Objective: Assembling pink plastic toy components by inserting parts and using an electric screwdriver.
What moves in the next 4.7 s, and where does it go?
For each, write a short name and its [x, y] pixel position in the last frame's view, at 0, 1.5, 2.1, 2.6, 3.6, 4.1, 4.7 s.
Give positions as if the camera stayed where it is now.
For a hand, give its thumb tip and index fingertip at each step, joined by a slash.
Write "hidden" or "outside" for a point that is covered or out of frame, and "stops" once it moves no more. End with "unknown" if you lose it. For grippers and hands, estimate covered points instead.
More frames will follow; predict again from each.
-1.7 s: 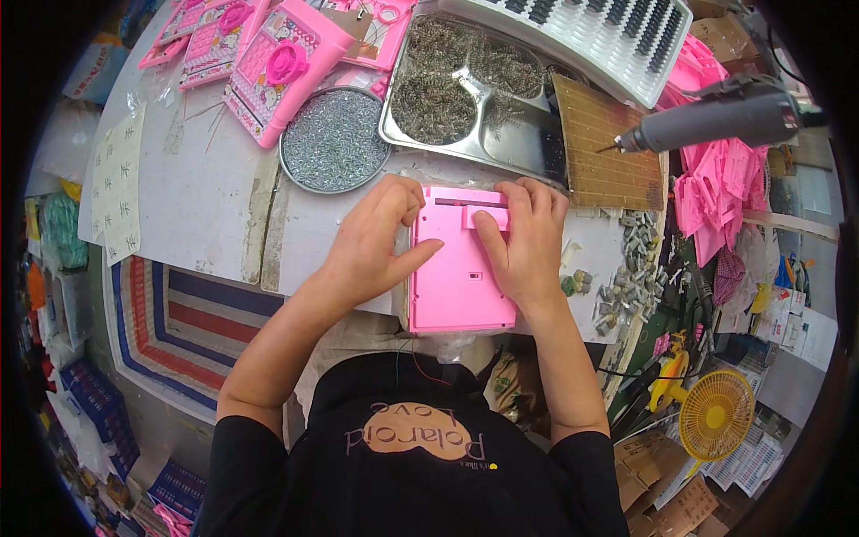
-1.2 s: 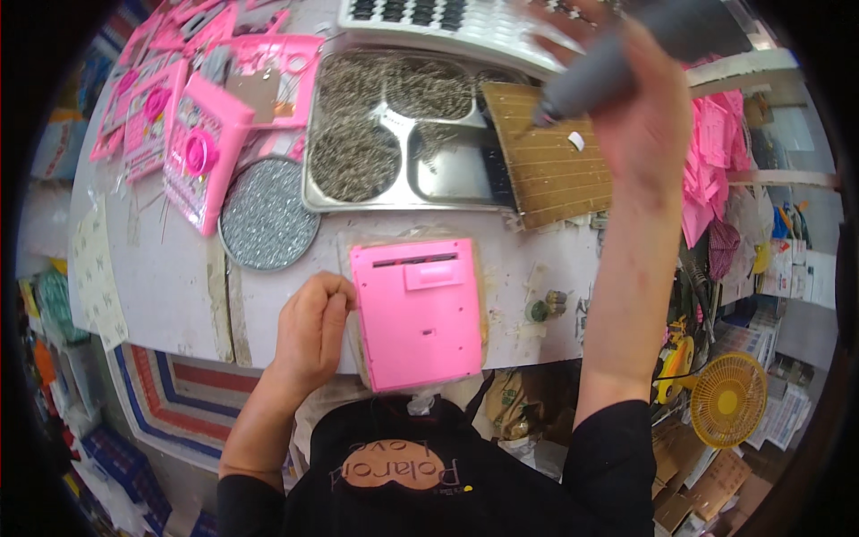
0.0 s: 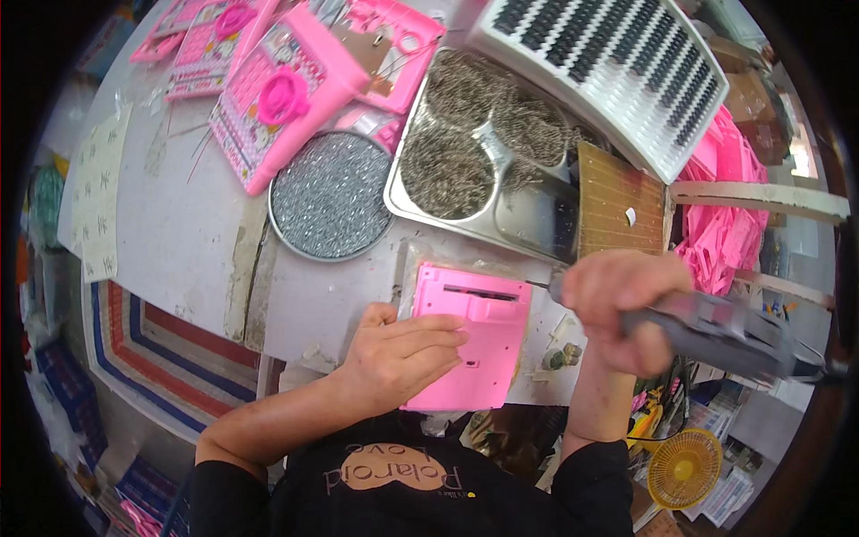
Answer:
pink toy case with closed back cover: [466, 338] [449, 352] stops
gray electric screwdriver: [685, 326] [615, 321] [612, 318] [626, 390] [594, 485] [574, 485] [529, 470]
left hand: [451, 362]/[449, 360] [347, 225]/[340, 215] [352, 236]/[342, 237] [408, 330]/[409, 323] [400, 366]/[401, 360] [397, 382]/[395, 377] [374, 357]/[347, 362]
right hand: [617, 346]/[608, 307] [529, 346]/[521, 283] [487, 327]/[502, 312] [501, 418]/[510, 369] outside/[497, 480] outside/[477, 475] [396, 459]/[420, 432]

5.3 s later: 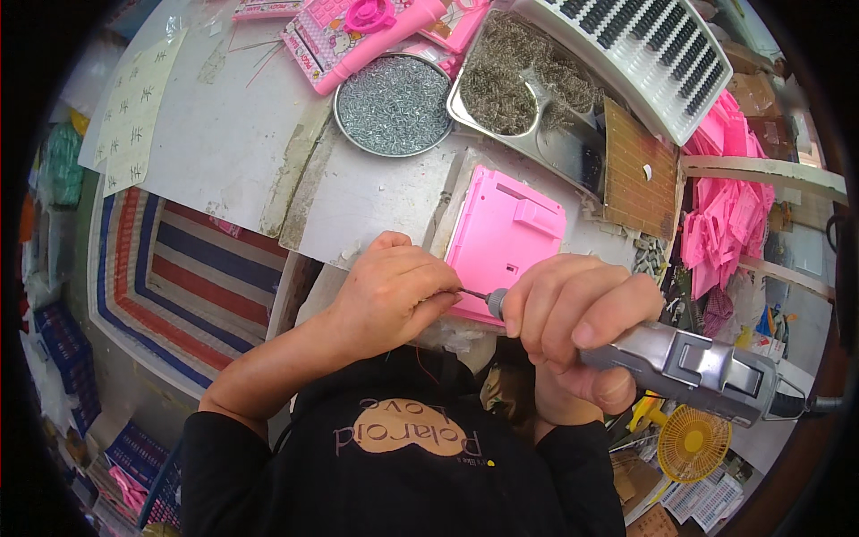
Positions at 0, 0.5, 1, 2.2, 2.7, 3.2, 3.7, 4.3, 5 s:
pink toy case with closed back cover: [503, 244] [506, 249] [510, 246] [500, 257] [263, 323] hidden hidden hidden hidden
gray electric screwdriver: [658, 356] [632, 380] [618, 374] [702, 352] [729, 311] [722, 219] [699, 135] stops
open pink toy panel with circuit board and wires: [360, 30] [360, 30] [360, 30] [360, 30] [360, 30] [354, 28] [348, 104] [480, 247] [480, 254]
left hand: [449, 298]/[452, 288] [445, 297]/[471, 282] [444, 284]/[472, 273] [524, 232]/[526, 203] [242, 322]/[237, 335] outside [313, 238]/[320, 230] [401, 298]/[428, 295] [483, 265]/[489, 259]
right hand: [616, 410]/[591, 337] [552, 399]/[547, 350] [530, 385]/[534, 349] [699, 359]/[697, 326] [714, 315]/[701, 277] [695, 259]/[713, 186] [555, 206]/[455, 191] [511, 283]/[533, 256] [536, 243]/[545, 240]

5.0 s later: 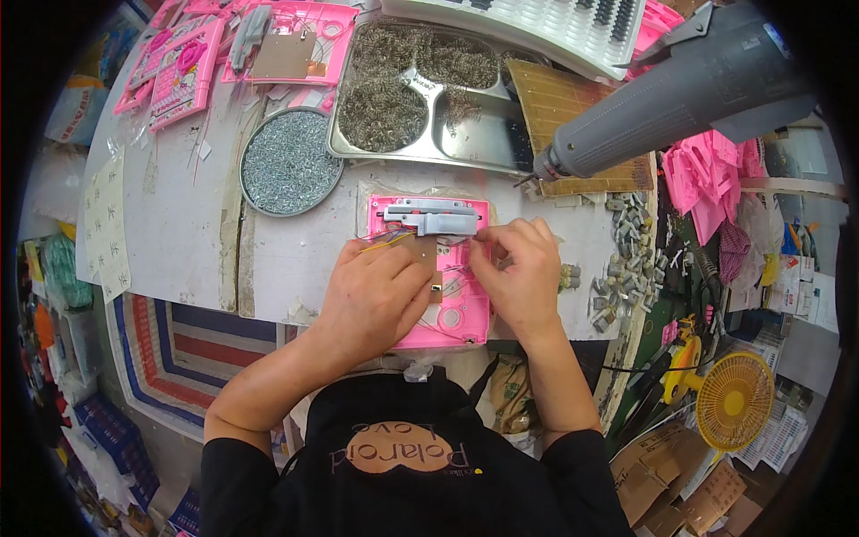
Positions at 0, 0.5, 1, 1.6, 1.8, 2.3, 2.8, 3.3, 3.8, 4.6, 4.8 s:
left hand: [419, 287]/[421, 280] [429, 268]/[434, 258] [439, 259]/[444, 248] [436, 253]/[437, 239] [444, 255]/[450, 242] [424, 276]/[439, 256] [421, 278]/[436, 252] [402, 274]/[419, 256] [439, 267]/[436, 254] [431, 283]/[438, 261] [435, 288]/[441, 266]
right hand: [477, 246]/[485, 241] [466, 261]/[475, 254] [451, 292]/[457, 283] [451, 291]/[457, 282] [452, 289]/[459, 282] [453, 286]/[464, 278] [456, 265]/[465, 257] [453, 258]/[465, 257] [466, 266]/[474, 260] [470, 268]/[463, 257] [486, 277]/[479, 264]

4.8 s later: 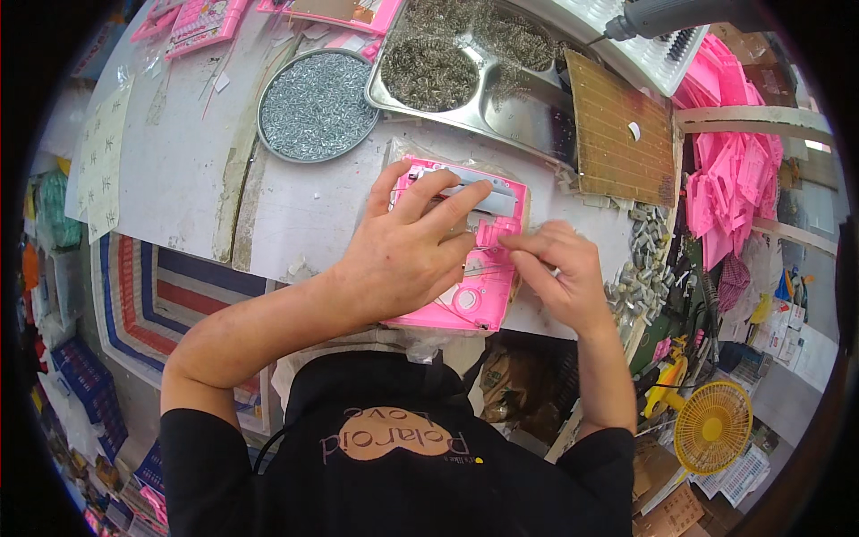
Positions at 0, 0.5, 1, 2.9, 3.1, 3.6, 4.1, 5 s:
open pink toy panel with circuit board and wires: [454, 247] [446, 247] [445, 244] [439, 249] [437, 246] [434, 248] [448, 247] [448, 247]
small round black speaker: hidden hidden [570, 280] [491, 293] [459, 298] stops
white plastic latch: [574, 243] [574, 243] [574, 243] [574, 243] [574, 243] [574, 246] [584, 253] [580, 268]
left hand: [451, 265]/[462, 243] [444, 263]/[461, 239] [411, 347]/[425, 329] [370, 326]/[376, 313] [368, 323]/[375, 309] [356, 334]/[370, 314] [506, 99]/[506, 93] [517, 128]/[518, 120]
right hand: [507, 261]/[501, 247] [507, 301]/[506, 286] [448, 336]/[448, 289] [511, 287]/[512, 273] [469, 307]/[466, 296] [576, 257]/[571, 237] [583, 268]/[591, 253] [572, 281]/[585, 263]

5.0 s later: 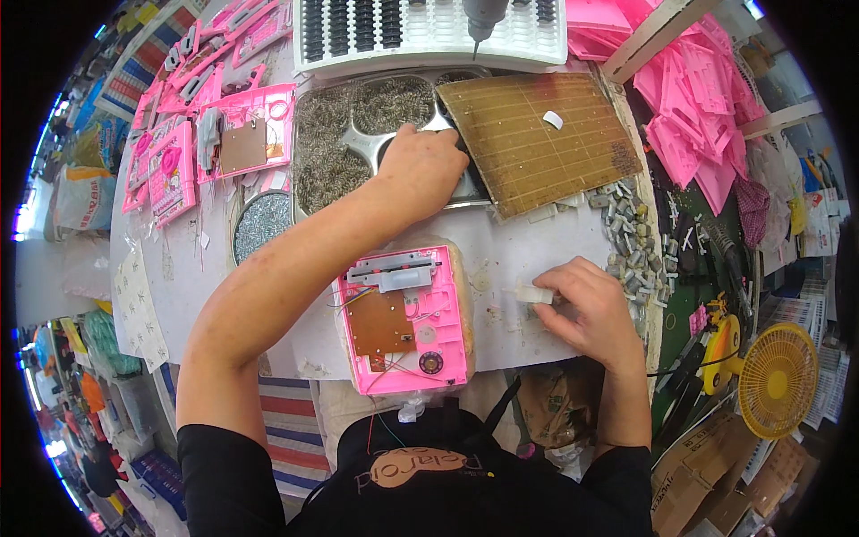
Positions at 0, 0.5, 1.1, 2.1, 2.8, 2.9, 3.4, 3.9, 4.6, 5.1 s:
open pink toy panel with circuit board and wires: [403, 320] [403, 320] [403, 320] [402, 319] [404, 316] [403, 317] [447, 333] stops
white plastic latch: [534, 294] [527, 301] [434, 364] [427, 337] [429, 332] [441, 333] hidden hidden hidden hidden
small silver motor with yellow gear: hidden hidden hidden hidden hidden hidden [562, 248] [563, 337] [584, 341] [593, 328]
left hand: [445, 180]/[447, 171] [460, 172]/[465, 167] [390, 352]/[407, 345] [405, 322]/[401, 313] [410, 357]/[426, 343] [409, 357]/[425, 344] [470, 304]/[472, 282] [598, 212]/[592, 202] [607, 152]/[597, 142] [628, 152]/[618, 129]
right hand: [541, 307]/[544, 286] [533, 313]/[538, 291] [462, 371]/[445, 347] [469, 348]/[452, 329] [468, 336]/[460, 315] [557, 275]/[560, 256] [566, 262]/[568, 247] [570, 355]/[578, 347] [585, 364]/[599, 350] [591, 347]/[605, 341]

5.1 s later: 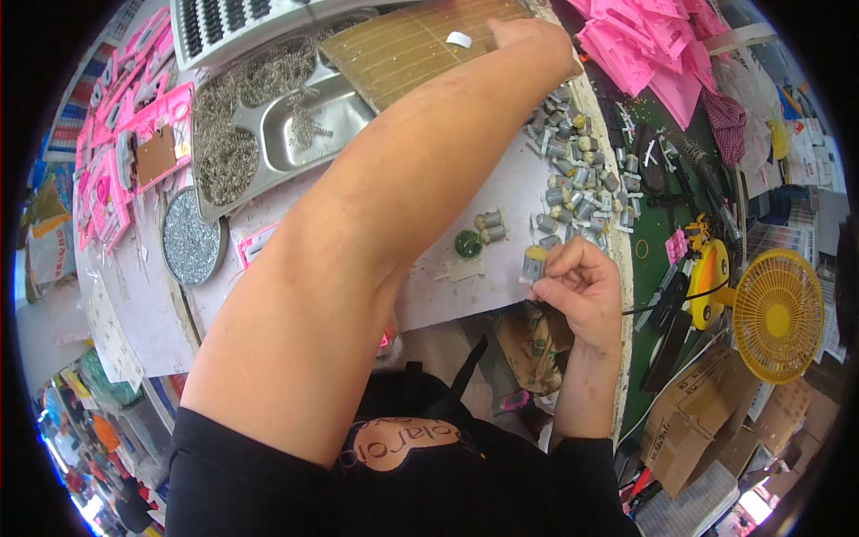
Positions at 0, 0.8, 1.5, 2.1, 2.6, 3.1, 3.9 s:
small silver motor with yellow gear: [534, 264] [495, 236] [501, 253] [507, 260] [505, 260] [493, 233] [423, 294]
left hand: [563, 64]/[549, 44] [543, 69]/[543, 59] [522, 70]/[516, 63] [523, 66]/[518, 57] [522, 65]/[518, 57] [516, 47]/[513, 43] [373, 339]/[366, 312]
right hand: [534, 288]/[552, 279] [504, 255]/[495, 214] [505, 277]/[498, 230] [514, 284]/[506, 238] [510, 281]/[503, 239] [509, 253]/[493, 217] [426, 315]/[410, 264]

